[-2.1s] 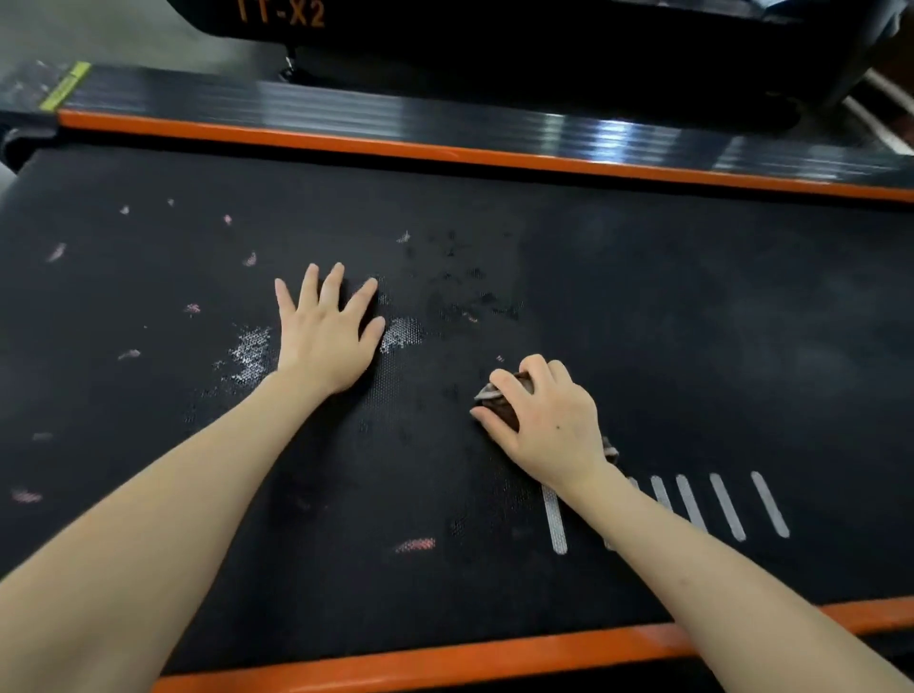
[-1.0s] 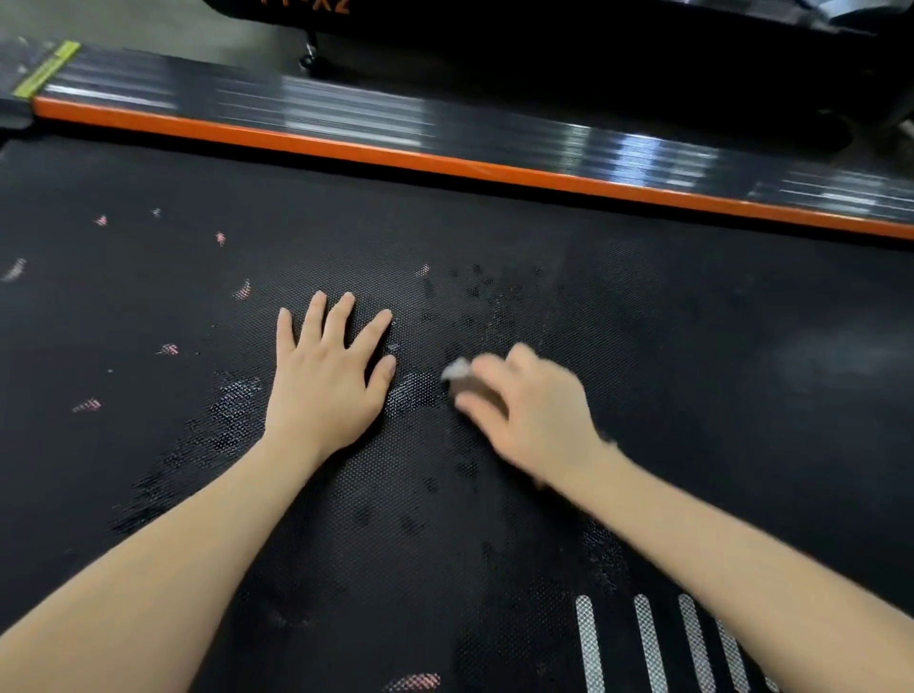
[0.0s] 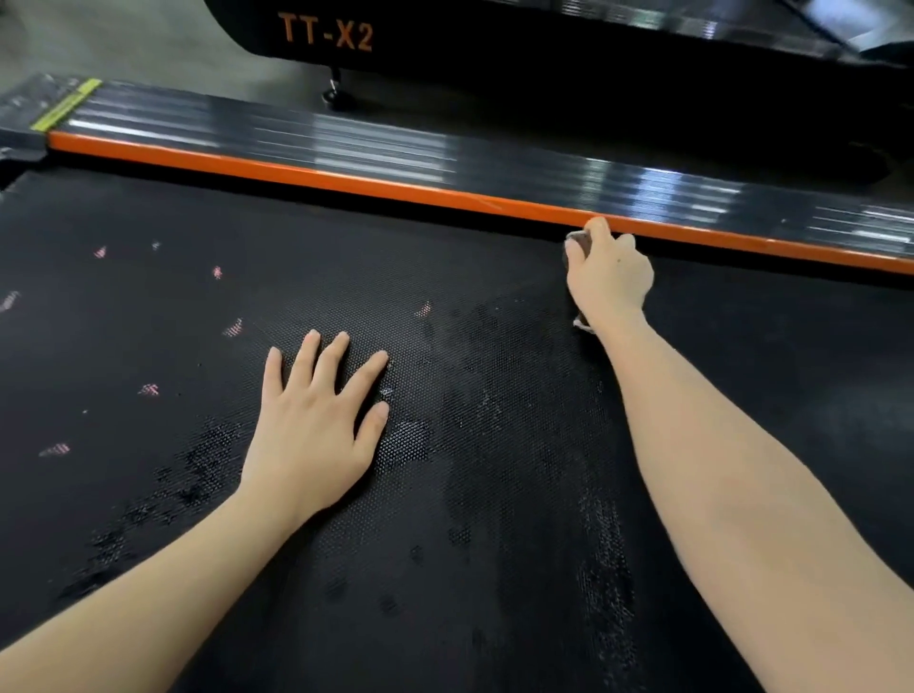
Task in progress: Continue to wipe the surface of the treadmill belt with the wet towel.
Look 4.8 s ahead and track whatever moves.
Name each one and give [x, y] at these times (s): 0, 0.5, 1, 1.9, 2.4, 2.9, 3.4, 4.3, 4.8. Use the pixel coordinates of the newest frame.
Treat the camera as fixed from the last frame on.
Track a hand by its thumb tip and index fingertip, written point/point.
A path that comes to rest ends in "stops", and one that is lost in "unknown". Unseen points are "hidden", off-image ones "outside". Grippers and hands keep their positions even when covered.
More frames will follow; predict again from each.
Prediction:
brown towel with grey trim: [583, 257] [457, 334] [438, 304] [511, 609] outside outside outside [427, 392] [336, 516]
left hand: [381, 401]/[374, 359] [383, 402]/[378, 356] [384, 400]/[355, 339] [379, 397]/[352, 342] [144, 648]/[160, 544] [121, 669]/[151, 558] [126, 662]/[154, 559] [228, 400]/[231, 340] [227, 398]/[231, 340]
right hand: [577, 239]/[596, 228] [427, 329]/[425, 319] [411, 297]/[420, 276] [474, 617]/[478, 570] outside outside outside [395, 351]/[416, 350] [267, 524]/[284, 496]

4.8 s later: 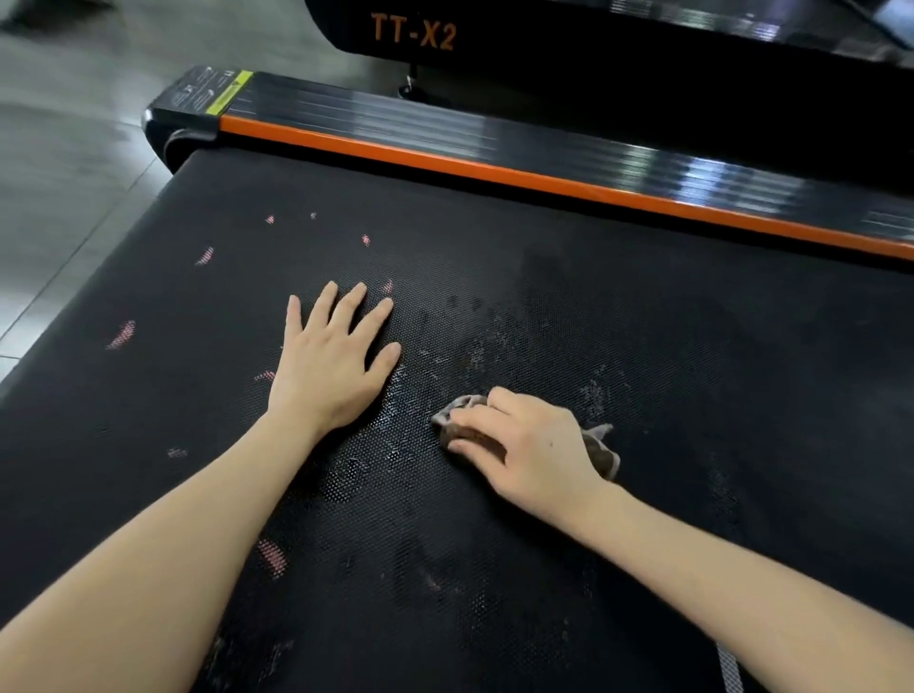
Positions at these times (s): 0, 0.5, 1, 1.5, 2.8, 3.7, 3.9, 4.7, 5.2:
brown towel with grey trim: [500, 440] [483, 456] [572, 325] [577, 243] [494, 368] [628, 615] [586, 639] [429, 607] [337, 461]
left hand: [397, 342]/[383, 298] [394, 342]/[383, 300] [399, 318]/[382, 276] [393, 279]/[374, 242] [385, 277]/[372, 240] [302, 449]/[301, 399] [298, 447]/[301, 396] [291, 436]/[302, 388] [227, 435]/[241, 383]
right hand: [450, 440]/[449, 424] [436, 452]/[436, 438] [555, 297]/[564, 299] [568, 209]/[587, 205] [461, 363]/[461, 348] [580, 600]/[579, 558] [549, 546]/[540, 511] [379, 687]/[383, 562] [323, 451]/[318, 437]

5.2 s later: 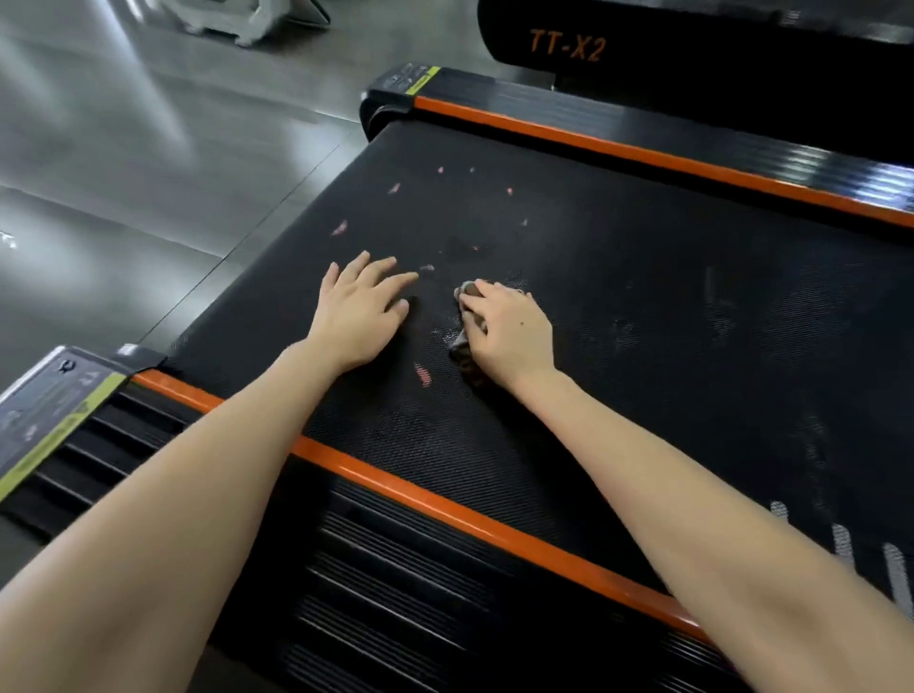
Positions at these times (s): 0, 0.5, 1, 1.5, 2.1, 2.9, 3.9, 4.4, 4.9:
brown towel with grey trim: [471, 329] [513, 299] [470, 399] [509, 278] [482, 276] [470, 218] [579, 170] [487, 227] [474, 248]
left hand: [402, 293]/[413, 266] [380, 274]/[389, 247] [426, 237]/[435, 215] [435, 212]/[439, 183] [438, 204]/[441, 187] [437, 203]/[441, 190] [436, 206]/[440, 194] [436, 209]/[442, 186] [415, 196]/[419, 166]
right hand: [465, 315]/[459, 312] [516, 275]/[509, 274] [459, 397]/[454, 374] [518, 255]/[515, 245] [475, 262]/[469, 256] [434, 240]/[464, 197] [580, 168]/[581, 154] [477, 238]/[477, 227] [468, 240]/[475, 232]

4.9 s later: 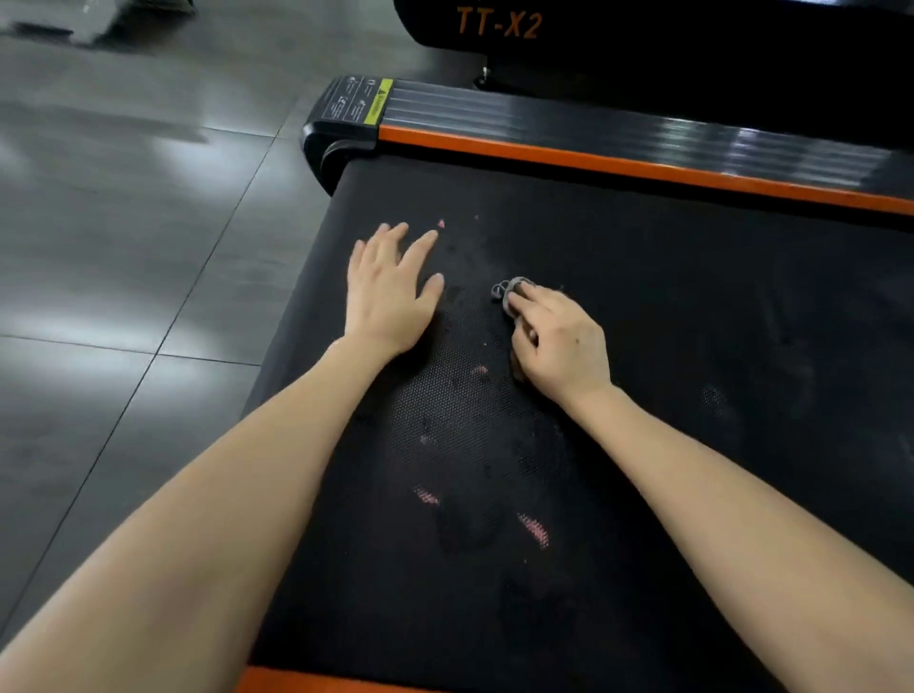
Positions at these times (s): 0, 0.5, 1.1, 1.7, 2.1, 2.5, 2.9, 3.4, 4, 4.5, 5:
brown towel with grey trim: [520, 326] [487, 524] [504, 540] [571, 539] [392, 492] [459, 478] [627, 552] [494, 492] [496, 474] [412, 376] [392, 443]
left hand: [434, 274]/[428, 232] [336, 416]/[304, 365] [335, 416]/[304, 366] [334, 418]/[305, 367] [308, 413]/[303, 366] [308, 417]/[303, 370] [307, 416]/[303, 370] [313, 414]/[303, 367] [309, 413]/[301, 365] [317, 414]/[303, 366] [314, 418]/[310, 364]
right hand: [517, 323]/[512, 302] [480, 547]/[461, 519] [503, 568]/[479, 542] [560, 546]/[542, 515] [379, 500]/[373, 472] [441, 484]/[440, 473] [636, 524]/[620, 500] [492, 418]/[479, 424] [467, 487]/[494, 418] [403, 352]/[424, 340] [384, 412]/[410, 405]

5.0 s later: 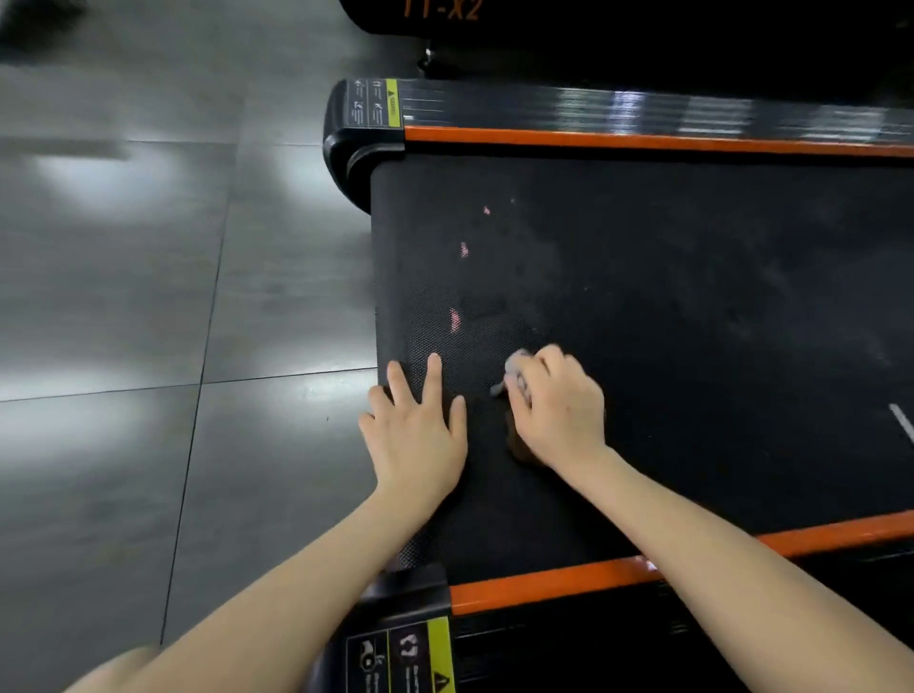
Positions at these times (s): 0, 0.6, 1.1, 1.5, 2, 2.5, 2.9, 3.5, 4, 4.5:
brown towel with grey trim: [521, 400] [513, 259] [511, 239] [480, 230] [473, 240] [462, 225] [456, 210] [527, 159] [418, 169] [430, 189]
left hand: [454, 394]/[429, 352] [430, 232]/[404, 202] [428, 228]/[406, 198] [425, 228]/[405, 198] [422, 227]/[404, 199] [415, 225]/[400, 197] [408, 223]/[392, 198] [423, 225]/[394, 199] [416, 224]/[393, 198] [408, 227]/[385, 205]
right hand: [512, 376]/[524, 368] [512, 228]/[522, 222] [494, 243]/[504, 222] [472, 236]/[479, 228] [465, 237]/[474, 236] [456, 217]/[468, 224] [451, 204]/[466, 212] [525, 152]/[539, 155] [411, 164]/[421, 166] [425, 187]/[435, 195]

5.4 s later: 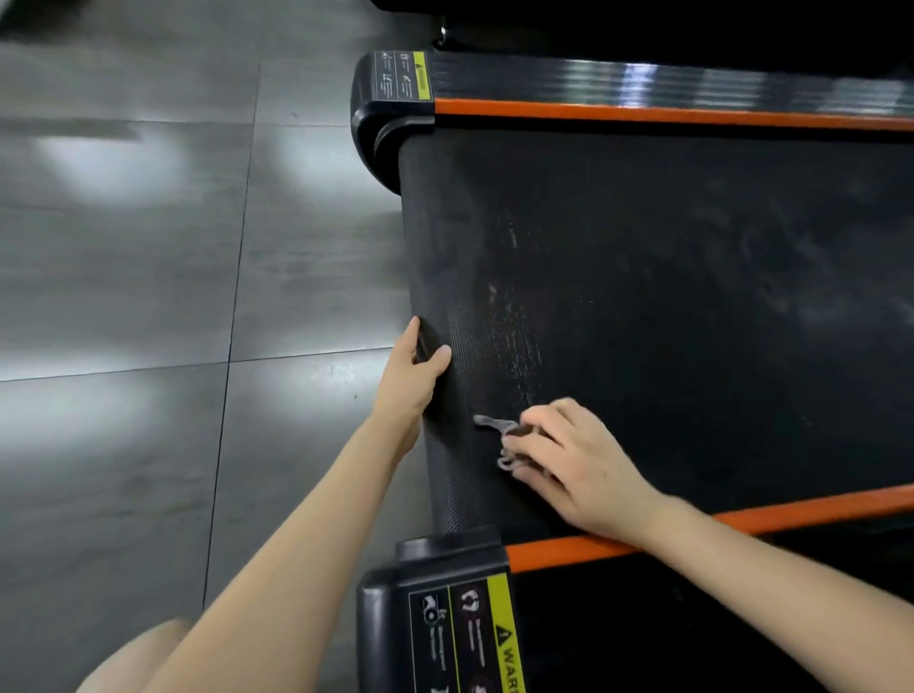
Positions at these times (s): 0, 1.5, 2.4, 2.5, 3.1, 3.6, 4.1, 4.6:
brown towel with grey trim: [520, 444] [532, 366] [463, 152] [464, 151] [475, 258] [480, 325] [464, 347] [491, 461]
left hand: [445, 349]/[417, 317] [541, 372]/[547, 363] [465, 129]/[459, 127] [464, 129]/[457, 127] [446, 277]/[467, 275] [516, 274]/[502, 260] [501, 293]/[478, 299] [543, 413]/[520, 411]
right hand: [508, 453]/[506, 437] [599, 335]/[585, 310] [532, 256]/[524, 234] [533, 258]/[524, 235] [533, 261]/[528, 236] [537, 261]/[529, 246] [538, 262]/[530, 244] [531, 280]/[533, 251]

